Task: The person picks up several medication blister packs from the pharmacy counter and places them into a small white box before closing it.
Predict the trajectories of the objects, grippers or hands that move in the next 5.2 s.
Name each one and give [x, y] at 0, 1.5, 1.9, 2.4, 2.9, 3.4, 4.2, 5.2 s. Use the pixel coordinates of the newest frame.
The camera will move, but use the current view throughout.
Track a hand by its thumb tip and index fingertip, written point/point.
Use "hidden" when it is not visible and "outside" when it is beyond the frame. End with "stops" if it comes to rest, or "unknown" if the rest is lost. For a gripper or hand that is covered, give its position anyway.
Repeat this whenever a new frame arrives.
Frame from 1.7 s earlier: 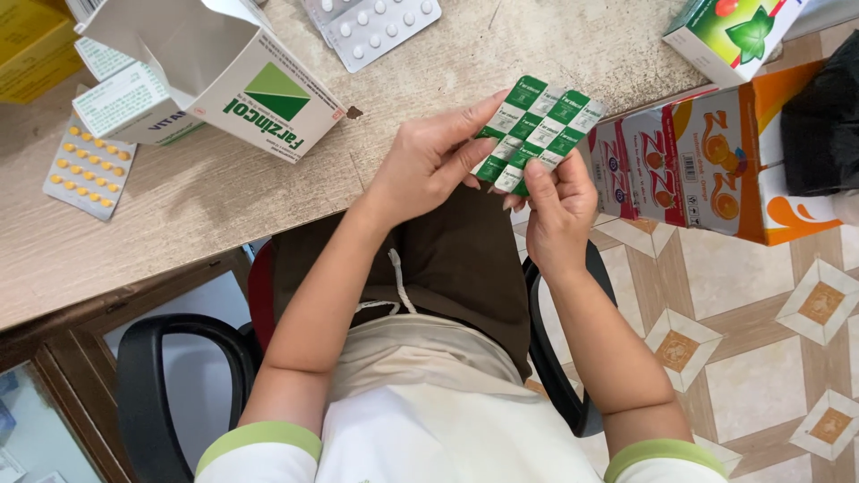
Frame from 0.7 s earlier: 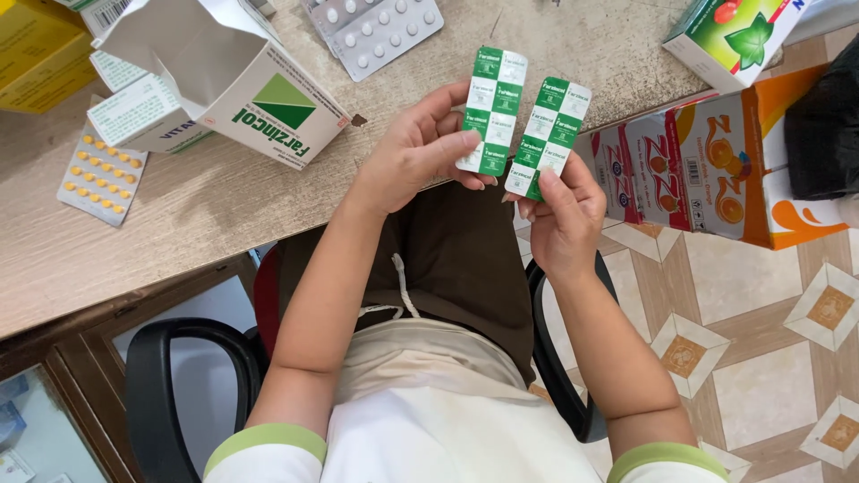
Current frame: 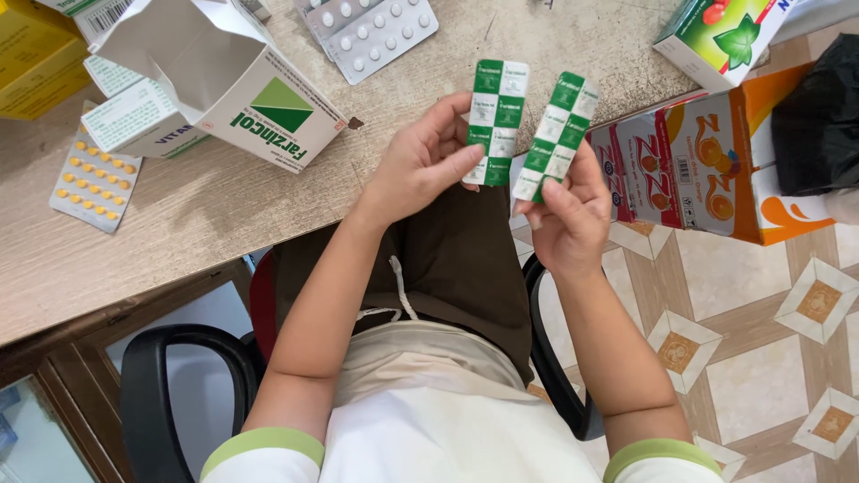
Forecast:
white and green Farzincol box: [236, 87] [236, 87] [305, 114] [376, 135] [377, 174] [367, 166] [343, 138] [313, 169]
green checkered blister pack: [494, 122] [516, 151] [513, 154] [508, 149] hidden hidden hidden hidden
green checkered blister pack: [554, 138] hidden hidden hidden [429, 273] [418, 236] [402, 222] [427, 188]
left hand: [478, 153]/[487, 100] [298, 102]/[179, 48] [354, 136]/[287, 89] [384, 162]/[374, 109] [374, 213]/[384, 155] [371, 218]/[340, 169] [348, 196]/[373, 167] [360, 206]/[383, 150]
right hand: [549, 182]/[555, 126] [524, 174]/[507, 159] [521, 176]/[504, 165] [515, 170]/[503, 151] [453, 256]/[441, 246] [449, 222]/[434, 212] [427, 211]/[414, 201] [435, 193]/[401, 183]

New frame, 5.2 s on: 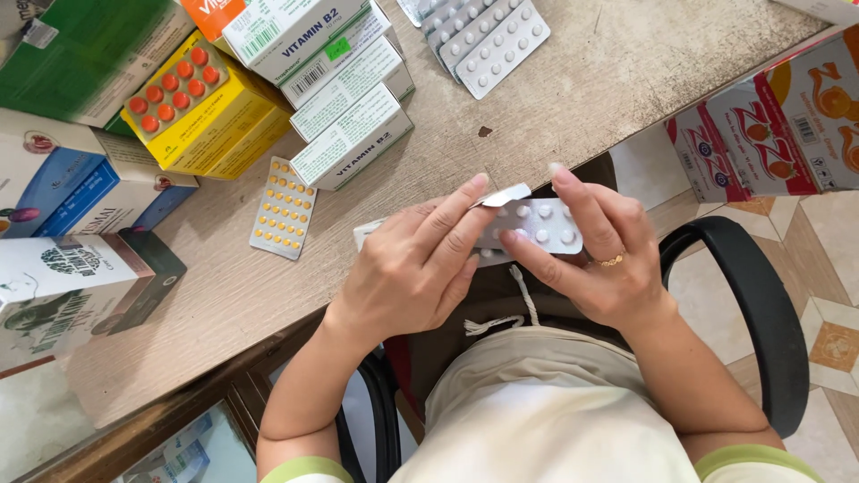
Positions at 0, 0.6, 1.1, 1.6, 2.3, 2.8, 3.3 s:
white and green Farzincol box: [436, 235] [434, 222] [454, 216] [459, 212] [459, 211] [461, 189] [617, 53]
green checkered blister pack: hidden hidden [462, 228] [461, 215] [464, 216] [465, 195] [642, 54]
green checkered blister pack: [529, 228] [501, 219] hidden hidden hidden hidden hidden
left hand: [471, 254]/[489, 205] [468, 227]/[477, 177] [447, 224]/[450, 182] [471, 217]/[467, 183] [473, 220]/[470, 181] [471, 210]/[469, 169] [621, 96]/[599, 26]
right hand: [535, 230]/[505, 229] [502, 244]/[479, 235] [604, 208]/[593, 198] [675, 194]/[666, 184] [675, 194]/[666, 185] [729, 193]/[718, 180] [707, 200]/[697, 184]

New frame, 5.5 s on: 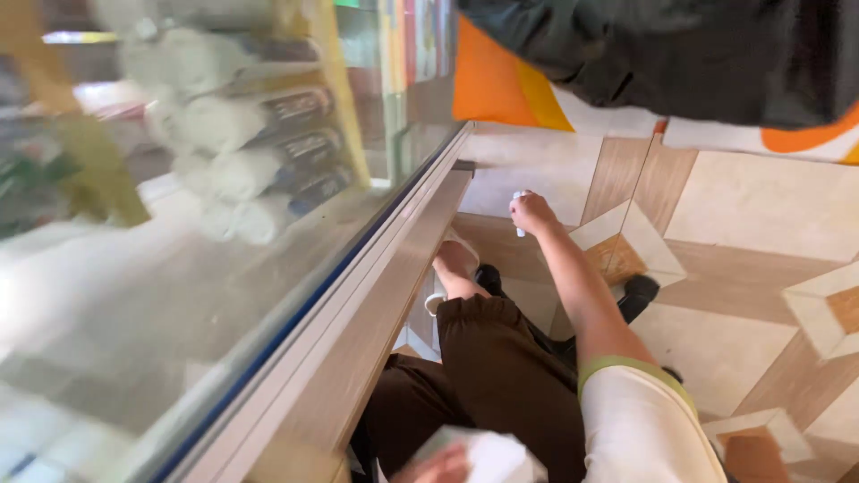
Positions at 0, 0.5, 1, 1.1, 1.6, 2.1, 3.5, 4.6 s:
white and green Farzincol box: hidden [452, 333] outside outside outside outside outside outside
green checkered blister pack: [519, 213] [490, 238] [368, 335] [293, 455] outside outside hidden hidden
silver blister pack of white pills: outside outside outside outside outside outside [265, 365] outside
right hand: [519, 209]/[516, 210] [446, 215]/[439, 191] [369, 363]/[371, 273] outside/[299, 388] outside outside [234, 433]/[181, 405] outside

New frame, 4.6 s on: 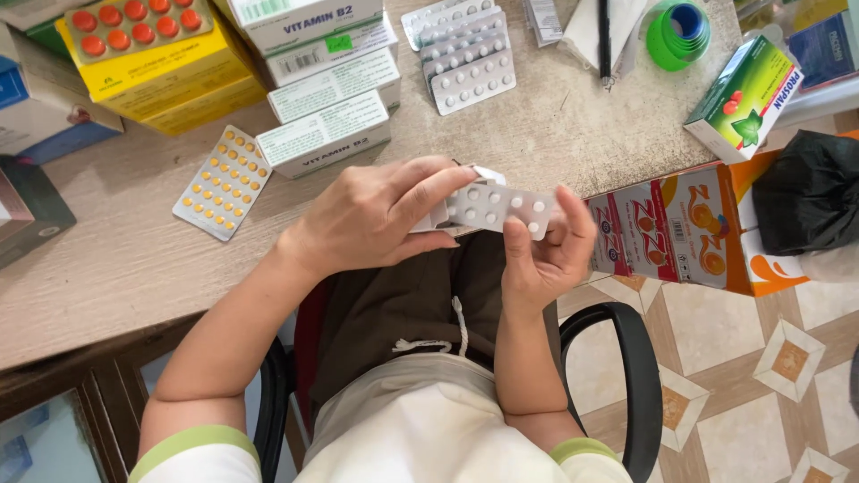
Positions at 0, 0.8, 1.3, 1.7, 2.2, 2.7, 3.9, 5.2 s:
white and green Farzincol box: [436, 205] [431, 208] [426, 189] [416, 188] [414, 191] [419, 193] stops
silver blister pack of white pills: [501, 209] [467, 205] hidden hidden hidden hidden hidden hidden
silver blister pack of white pills: [474, 83] [474, 83] [474, 83] [479, 100] [534, 115] [503, 213] hidden hidden
left hand: [450, 243]/[469, 171] [439, 247]/[466, 174] [438, 218]/[455, 152] [435, 216]/[445, 146] [435, 212]/[446, 147] [432, 220]/[451, 154] [432, 229]/[452, 161] [418, 229]/[417, 180]
right hand: [513, 223]/[560, 199] [485, 212]/[481, 189] [537, 169]/[526, 148] [492, 95]/[524, 80] [569, 111]/[591, 96] [560, 201]/[573, 195] [443, 201]/[465, 170] [459, 201]/[458, 157]

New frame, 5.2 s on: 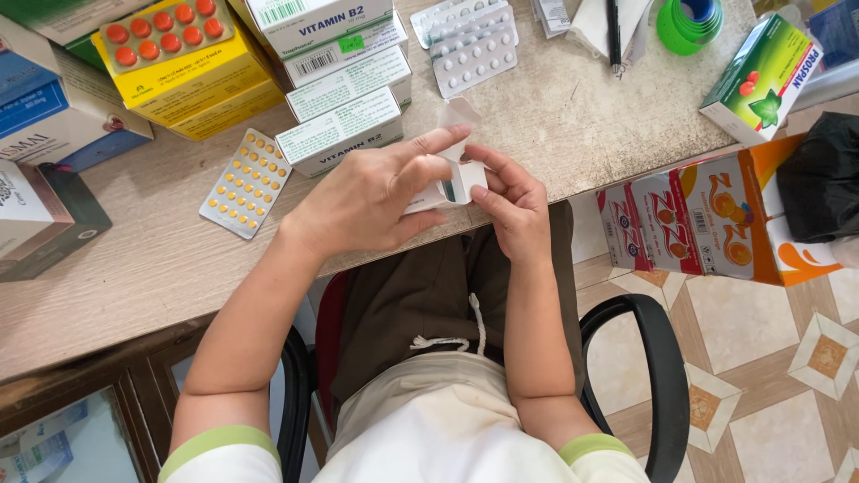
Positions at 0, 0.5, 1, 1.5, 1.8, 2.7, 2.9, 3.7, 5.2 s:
white and green Farzincol box: [436, 188] [451, 172] [465, 175] [464, 173] [464, 180] [462, 183] [461, 182] [461, 176] [451, 176]
silver blister pack of white pills: [475, 63] [475, 63] [475, 63] [501, 67] [530, 70] [519, 171] hidden hidden hidden
silver blister pack of white pills: [471, 38] [471, 38] [471, 38] [471, 38] [471, 38] [471, 38] [471, 38] [490, 69] [531, 176]
left hand: [438, 219]/[438, 169] [452, 219]/[448, 170] [441, 203]/[472, 184] [447, 207]/[464, 188] [443, 207]/[462, 194] [446, 207]/[465, 199] [444, 207]/[456, 198] [443, 200]/[458, 182] [438, 202]/[447, 194]
right hand: [476, 191]/[474, 148] [502, 75]/[537, 48] [485, 76]/[536, 44] [489, 76]/[533, 62] [531, 77]/[561, 55] [490, 194]/[528, 162] [495, 208]/[494, 173] [500, 78]/[541, 63] [556, 194]/[603, 163]

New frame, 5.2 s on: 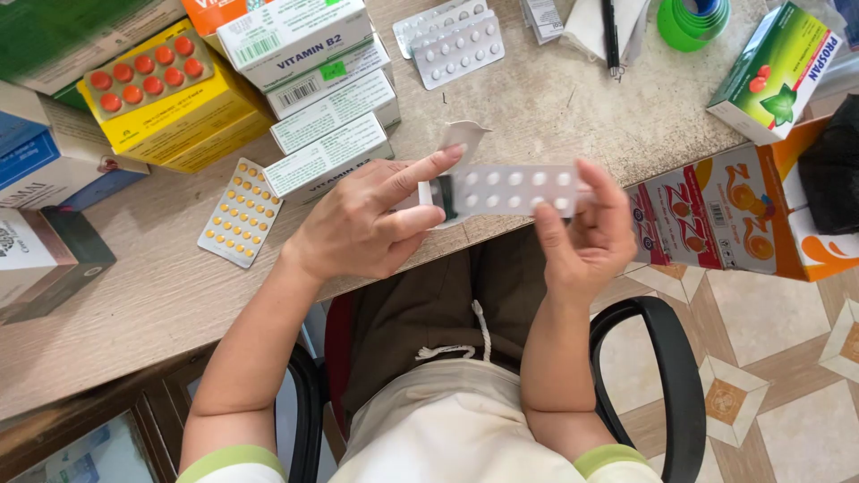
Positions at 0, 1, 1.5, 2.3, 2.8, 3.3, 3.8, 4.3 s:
silver blister pack of white pills: [514, 190] [453, 198] hidden hidden hidden hidden hidden hidden
silver blister pack of white pills: [459, 52] [459, 52] [459, 52] [474, 70] [567, 122] [484, 196] [459, 196] [458, 197]
right hand: [545, 203]/[591, 168] [528, 226]/[495, 181] [494, 241]/[459, 192] [471, 78]/[515, 45] [580, 125]/[617, 105] [496, 205]/[535, 168] [494, 215]/[486, 180] [515, 215]/[486, 187]

